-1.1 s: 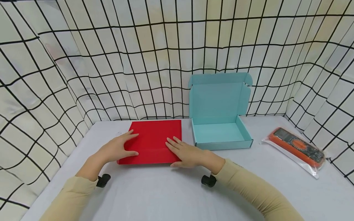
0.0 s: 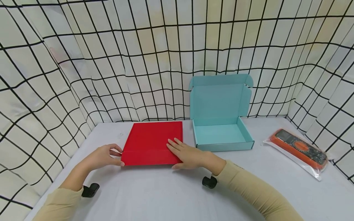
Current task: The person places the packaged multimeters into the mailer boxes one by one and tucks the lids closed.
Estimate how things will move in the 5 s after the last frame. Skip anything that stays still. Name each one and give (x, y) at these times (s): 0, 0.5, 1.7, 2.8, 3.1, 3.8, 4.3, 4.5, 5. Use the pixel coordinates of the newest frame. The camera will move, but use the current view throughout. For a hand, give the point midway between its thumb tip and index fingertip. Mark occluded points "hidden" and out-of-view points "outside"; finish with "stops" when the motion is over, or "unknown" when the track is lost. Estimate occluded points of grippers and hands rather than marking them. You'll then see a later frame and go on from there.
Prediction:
left hand: (118, 159) (118, 161) (122, 146) (137, 147) unknown

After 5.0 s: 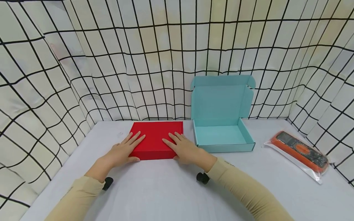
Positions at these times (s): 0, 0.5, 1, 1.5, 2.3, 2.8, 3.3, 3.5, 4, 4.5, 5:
right hand: (163, 150) (163, 150) (163, 149) (163, 149) (165, 150) (165, 150) (169, 149) (169, 149) (169, 149) (172, 150) (179, 151)

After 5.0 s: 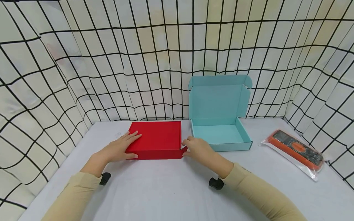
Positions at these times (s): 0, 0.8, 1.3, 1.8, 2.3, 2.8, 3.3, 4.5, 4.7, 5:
right hand: (177, 151) (176, 152) (174, 155) (174, 155) (175, 155) (175, 157) (174, 158) (164, 151) stops

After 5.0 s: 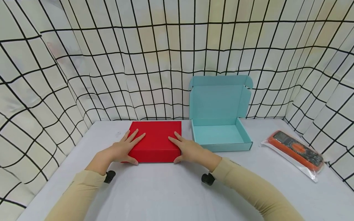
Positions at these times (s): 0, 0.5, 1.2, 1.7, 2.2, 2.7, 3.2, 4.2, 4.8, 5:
left hand: (136, 148) (137, 145) (135, 145) (136, 144) (146, 132) (162, 118) (178, 114) (192, 127) (193, 131) (193, 131)
right hand: (165, 149) (164, 148) (165, 147) (166, 147) (174, 140) (198, 130) (228, 120) (262, 134) (274, 141) (274, 141)

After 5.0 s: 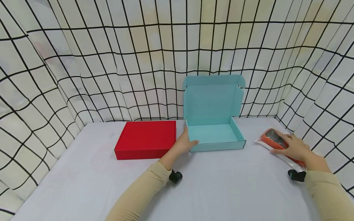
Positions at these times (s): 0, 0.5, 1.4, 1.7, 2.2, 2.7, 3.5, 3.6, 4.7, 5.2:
orange multimeter in plastic bag: (285, 147) (285, 147) (282, 145) (281, 140) (276, 131) (264, 126) (241, 122) (238, 123) (216, 123) (213, 126)
right hand: (266, 139) (267, 138) (263, 138) (262, 134) (256, 126) (244, 122) (222, 123) (219, 123) (200, 125) (198, 127)

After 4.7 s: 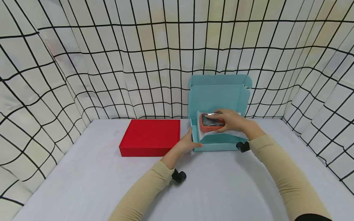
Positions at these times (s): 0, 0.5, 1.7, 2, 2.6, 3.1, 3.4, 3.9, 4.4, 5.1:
orange multimeter in plastic bag: (221, 123) (218, 126) (216, 131) stops
left hand: (192, 134) (192, 133) (192, 133) (192, 133) (191, 134) (192, 132) (189, 127) (184, 111) (184, 107) (185, 105)
right hand: (205, 124) (202, 127) (200, 132) (201, 133) (200, 133) (206, 133) (215, 127) (236, 109) (241, 102) (240, 100)

